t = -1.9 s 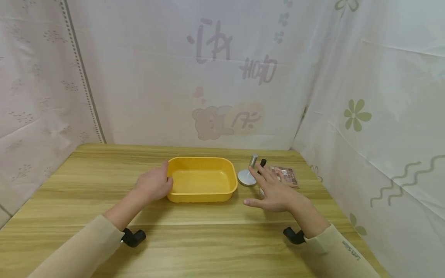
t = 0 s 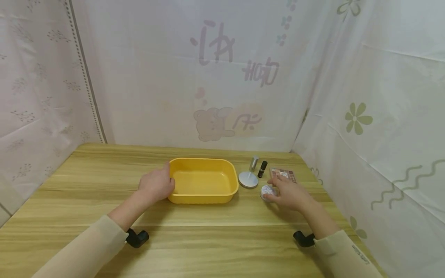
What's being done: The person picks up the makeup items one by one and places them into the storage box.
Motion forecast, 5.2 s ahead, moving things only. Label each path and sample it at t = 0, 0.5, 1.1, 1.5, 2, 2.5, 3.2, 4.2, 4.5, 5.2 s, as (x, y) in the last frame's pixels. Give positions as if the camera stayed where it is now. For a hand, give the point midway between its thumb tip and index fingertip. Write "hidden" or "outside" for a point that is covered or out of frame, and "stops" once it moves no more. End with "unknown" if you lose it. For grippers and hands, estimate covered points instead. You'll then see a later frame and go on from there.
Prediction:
small round white cosmetic jar: (268, 193) (269, 193) (268, 192) (268, 191) (268, 189) (265, 187) (258, 180) (246, 172) (242, 170) (233, 170)
right hand: (273, 189) (272, 192) (272, 192) (272, 189) (271, 187) (270, 185) (263, 180) (251, 171) (247, 170) (237, 170)

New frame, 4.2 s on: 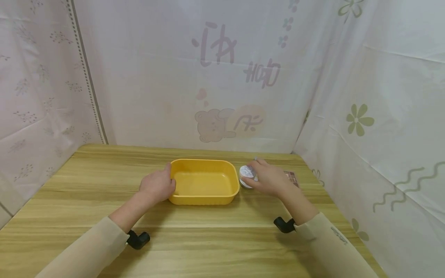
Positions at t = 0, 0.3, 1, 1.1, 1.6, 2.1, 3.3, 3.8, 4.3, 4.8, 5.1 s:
small round white cosmetic jar: (247, 173) (243, 172) (234, 171) (233, 171) (227, 172) (222, 174) (211, 183) stops
right hand: (252, 172) (248, 171) (238, 171) (237, 171) (231, 171) (227, 174) (216, 184) stops

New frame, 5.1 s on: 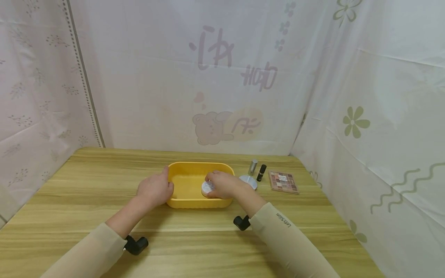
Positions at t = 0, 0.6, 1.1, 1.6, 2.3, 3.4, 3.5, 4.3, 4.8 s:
right hand: (213, 189) (215, 185) (220, 183) (225, 175) (243, 167) (253, 181) stops

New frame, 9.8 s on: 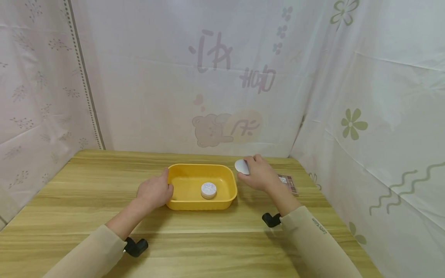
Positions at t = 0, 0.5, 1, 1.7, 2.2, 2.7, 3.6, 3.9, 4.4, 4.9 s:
round silver compact mirror: (243, 167) (238, 165) (234, 165) (224, 166) (216, 166) (206, 166) (189, 175) (186, 181) (185, 186) (185, 189)
right hand: (250, 166) (244, 165) (239, 165) (229, 167) (222, 167) (212, 167) (197, 175) (194, 182) (192, 188) (194, 191)

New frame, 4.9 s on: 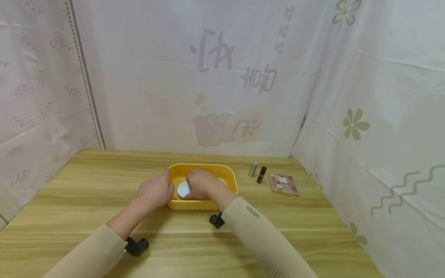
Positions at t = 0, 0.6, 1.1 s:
right hand: (194, 191) (195, 185) (199, 180)

